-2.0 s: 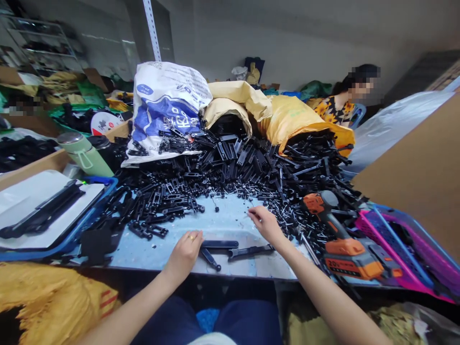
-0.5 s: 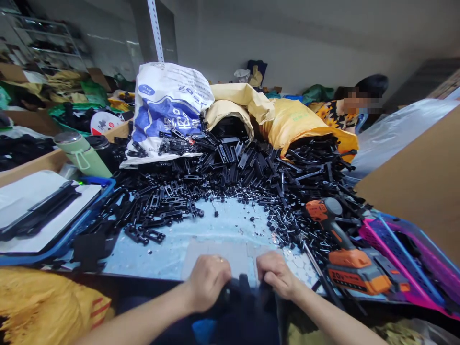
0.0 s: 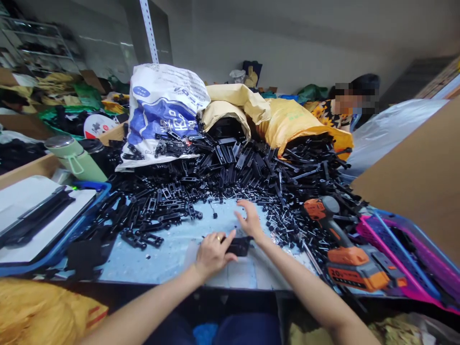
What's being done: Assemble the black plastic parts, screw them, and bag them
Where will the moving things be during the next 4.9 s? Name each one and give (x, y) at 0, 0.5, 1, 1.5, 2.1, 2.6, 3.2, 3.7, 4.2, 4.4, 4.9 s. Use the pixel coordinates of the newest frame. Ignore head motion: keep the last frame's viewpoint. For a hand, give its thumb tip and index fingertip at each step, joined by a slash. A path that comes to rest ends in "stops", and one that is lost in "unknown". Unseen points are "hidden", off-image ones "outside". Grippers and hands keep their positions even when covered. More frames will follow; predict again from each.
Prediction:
black plastic channel bar: (238, 245) (215, 212) stops
black plastic channel bar: hidden hidden (235, 235) (221, 260) (227, 249) (222, 250) (220, 247) (218, 253) (210, 258) (210, 257) (221, 255)
short black plastic link: hidden hidden (206, 225) (205, 240) (206, 244) (210, 236) (212, 272) hidden hidden hidden (211, 271)
black forked plastic arm: hidden hidden hidden hidden hidden hidden hidden (244, 268) (247, 271) (251, 270) (256, 271)
left hand: (237, 260)/(235, 233) (191, 206)/(196, 197) (199, 231)/(203, 222) (204, 245)/(205, 239) (211, 243)/(212, 229) (209, 240)/(210, 225) (212, 250)/(220, 243) (229, 264)/(229, 246) (228, 276)/(226, 258) (241, 266)/(240, 248) (233, 220)/(236, 220)
right hand: (237, 212)/(237, 206) (258, 190)/(260, 193) (240, 245)/(233, 226) (227, 259)/(225, 250) (222, 234)/(213, 225) (215, 244)/(211, 227) (278, 194)/(281, 190) (240, 273)/(245, 266) (239, 271)/(242, 264) (243, 271)/(248, 265) (268, 225)/(269, 224)

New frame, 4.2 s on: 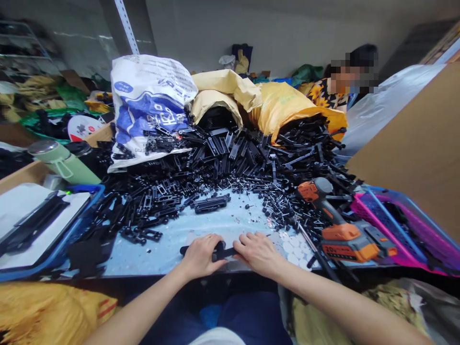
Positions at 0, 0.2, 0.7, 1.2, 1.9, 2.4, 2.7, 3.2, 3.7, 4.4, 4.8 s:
black plastic channel bar: (208, 247) (208, 246) (219, 244) (219, 244) (218, 245) (220, 244) (227, 241) (241, 276) (214, 209) (206, 209) (206, 209)
black forked plastic arm: (230, 253) (236, 253) (241, 253) (241, 253) (241, 253) (241, 253) (235, 246) hidden hidden hidden hidden
black plastic channel bar: hidden hidden hidden hidden hidden hidden hidden hidden (222, 168) (228, 161) (243, 193)
left hand: (226, 262)/(223, 245) (238, 251)/(236, 235) (228, 209)/(231, 209) (192, 238)/(197, 239) (201, 247)/(204, 244) (211, 254)/(215, 243) (228, 251)/(225, 238) (221, 282)/(238, 257) (211, 213)/(211, 202) (187, 181)/(186, 179) (196, 239)/(209, 238)
right hand: (235, 256)/(239, 250) (240, 256)/(245, 250) (263, 211)/(264, 211) (254, 212)/(249, 211) (238, 238)/(236, 243) (236, 242)/(233, 244) (242, 251)/(245, 239) (240, 240)/(225, 237) (223, 175)/(226, 169) (229, 167)/(230, 164) (251, 200)/(251, 196)

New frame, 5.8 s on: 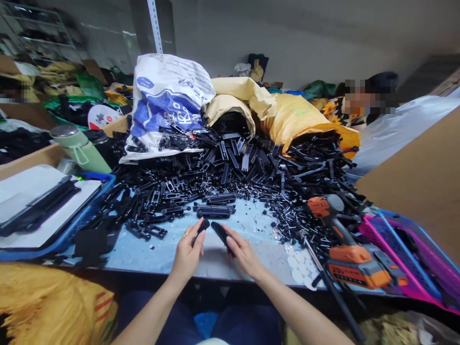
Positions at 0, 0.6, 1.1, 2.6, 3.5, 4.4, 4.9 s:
black plastic channel bar: (224, 237) (233, 244) (230, 235) (222, 242) (213, 247) (224, 247) (225, 249)
short black plastic link: (201, 229) (211, 235) (216, 233) (211, 269) hidden (212, 260) (213, 262)
black forked plastic arm: hidden hidden hidden (250, 244) (253, 256) (255, 265) (255, 265)
left hand: (205, 234)/(204, 220) (214, 237)/(217, 223) (216, 239)/(218, 223) (223, 245)/(230, 238) (247, 258)/(242, 240) (211, 229)/(207, 238) (208, 237)/(206, 241)
right hand: (229, 239)/(223, 225) (229, 238)/(224, 221) (227, 241)/(222, 221) (251, 246)/(250, 238) (249, 263)/(254, 256) (250, 234)/(250, 232) (247, 249)/(246, 256)

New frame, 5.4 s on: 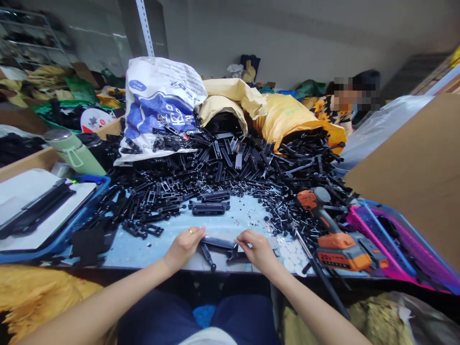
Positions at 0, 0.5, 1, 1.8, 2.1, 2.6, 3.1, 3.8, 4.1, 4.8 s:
black plastic channel bar: (219, 243) (220, 243) (229, 249) (209, 249) (209, 250) (213, 248) (233, 298) (212, 215) (207, 216) (207, 216)
black forked plastic arm: (243, 255) (251, 258) (253, 254) (257, 260) (257, 260) (263, 263) hidden hidden hidden hidden
black plastic channel bar: hidden hidden hidden hidden hidden hidden hidden (237, 162) (234, 185) (223, 239)
left hand: (203, 237)/(209, 232) (206, 241)/(212, 232) (235, 260)/(233, 243) (211, 254)/(206, 260) (206, 256)/(202, 262) (208, 257)/(208, 251) (216, 287)/(228, 293) (208, 214)/(212, 207) (163, 197)/(168, 195) (199, 226)/(201, 215)
right hand: (238, 241)/(238, 246) (240, 253)/(234, 244) (240, 260)/(233, 244) (204, 247)/(195, 238) (203, 245)/(196, 235) (217, 262)/(215, 241) (253, 285)/(247, 298) (232, 177)/(232, 173) (240, 191)/(240, 189) (221, 245)/(218, 230)

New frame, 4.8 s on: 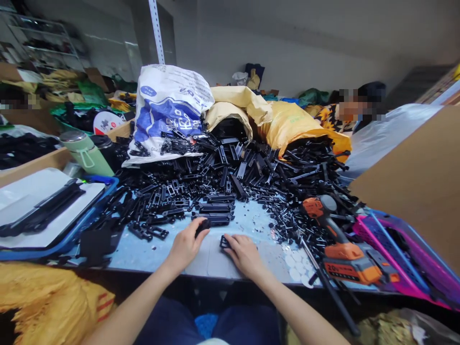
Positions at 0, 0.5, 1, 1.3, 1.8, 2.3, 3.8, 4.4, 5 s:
black plastic channel bar: (229, 244) (234, 245) (235, 245) (233, 240) (232, 250) (229, 253) (214, 249) (224, 245) (224, 245)
short black plastic link: (202, 227) (211, 239) (215, 240) (220, 240) (218, 236) hidden hidden (203, 262) (203, 262)
black forked plastic arm: hidden hidden hidden hidden hidden hidden (238, 264) (244, 258) (254, 257)
left hand: (205, 230)/(207, 219) (220, 242)/(218, 233) (220, 241)/(223, 228) (220, 244)/(225, 230) (215, 243)/(220, 229) (215, 250)/(227, 245) (239, 273)/(234, 248) (235, 224)/(235, 216) (225, 185)/(222, 189)
right hand: (226, 250)/(223, 235) (233, 228)/(226, 222) (230, 235)/(224, 224) (232, 242)/(225, 226) (226, 242)/(221, 227) (273, 188)/(275, 187) (244, 268)/(249, 263) (247, 262)/(251, 256) (259, 207)/(256, 207)

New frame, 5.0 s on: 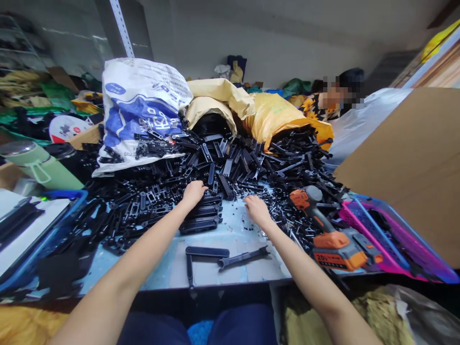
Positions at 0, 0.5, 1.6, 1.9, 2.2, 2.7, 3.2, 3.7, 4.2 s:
black plastic channel bar: (208, 252) (207, 253) (223, 245) (220, 245) (224, 323) (196, 238) stops
short black plastic link: (190, 271) (189, 269) (208, 269) (212, 267) hidden hidden hidden hidden hidden
black forked plastic arm: (244, 258) (244, 258) (240, 250) (239, 249) hidden hidden hidden hidden hidden
black plastic channel bar: hidden hidden hidden hidden (219, 188) (225, 184) (234, 198) (232, 246) (226, 252)
short black plastic link: hidden hidden hidden hidden hidden hidden hidden (213, 242) (205, 249)
left hand: (210, 186)/(206, 190) (191, 244)/(194, 240) (226, 258)/(224, 236) (225, 258)/(221, 241) (208, 303)/(228, 301) (207, 243)/(207, 230) (212, 186)/(209, 187) (214, 254)/(217, 244) (211, 247)/(215, 233)
right hand: (247, 205)/(244, 205) (241, 215)/(242, 214) (237, 254)/(247, 245) (241, 250)/(252, 248) (245, 283)/(227, 285) (224, 189)/(227, 185) (236, 210)/(238, 199) (232, 251)/(228, 237) (225, 249)/(218, 234)

